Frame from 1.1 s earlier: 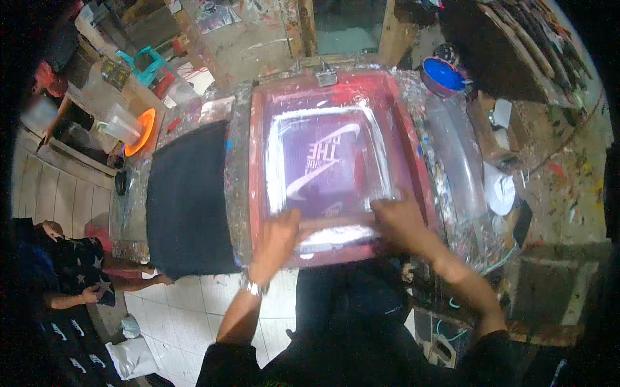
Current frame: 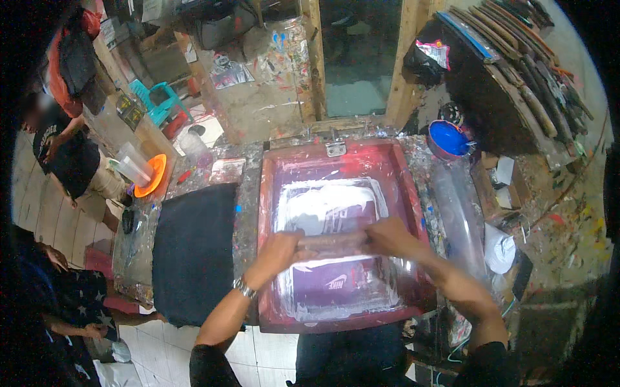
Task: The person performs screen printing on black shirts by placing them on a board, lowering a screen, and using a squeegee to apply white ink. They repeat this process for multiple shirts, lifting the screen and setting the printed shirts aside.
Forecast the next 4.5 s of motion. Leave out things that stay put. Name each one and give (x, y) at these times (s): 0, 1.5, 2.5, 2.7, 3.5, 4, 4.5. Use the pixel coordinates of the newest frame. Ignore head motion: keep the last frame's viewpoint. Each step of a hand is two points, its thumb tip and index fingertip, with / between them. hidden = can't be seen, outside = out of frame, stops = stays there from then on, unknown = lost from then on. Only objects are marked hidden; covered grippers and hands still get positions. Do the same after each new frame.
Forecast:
wooden squeegee: (331, 243) (327, 174) (340, 232) (331, 177) (335, 210) (344, 316) (345, 317)
left hand: (312, 250)/(300, 236) (306, 188)/(292, 175) (314, 240)/(302, 226) (306, 193)/(294, 180) (316, 222)/(302, 207) (323, 330)/(304, 307) (289, 334)/(238, 298)
right hand: (368, 236)/(371, 230) (352, 181)/(353, 165) (371, 230)/(377, 222) (351, 185)/(357, 174) (373, 208)/(367, 199) (383, 311)/(384, 300) (336, 330)/(357, 311)

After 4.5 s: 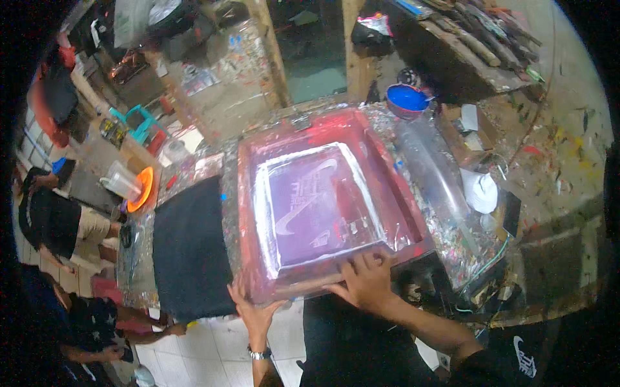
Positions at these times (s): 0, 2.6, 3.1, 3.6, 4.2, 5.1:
wooden squeegee: (334, 272) hidden hidden hidden (203, 13) (322, 203)
red-framed printing screen: (325, 203) hidden hidden hidden (271, 68) (325, 202)
left hand: (288, 304)/(234, 277) (135, 323)/(134, 326) (224, 279)/(218, 277) (295, 263)/(286, 253) (337, 254)/(315, 224) (318, 293)/(306, 282)

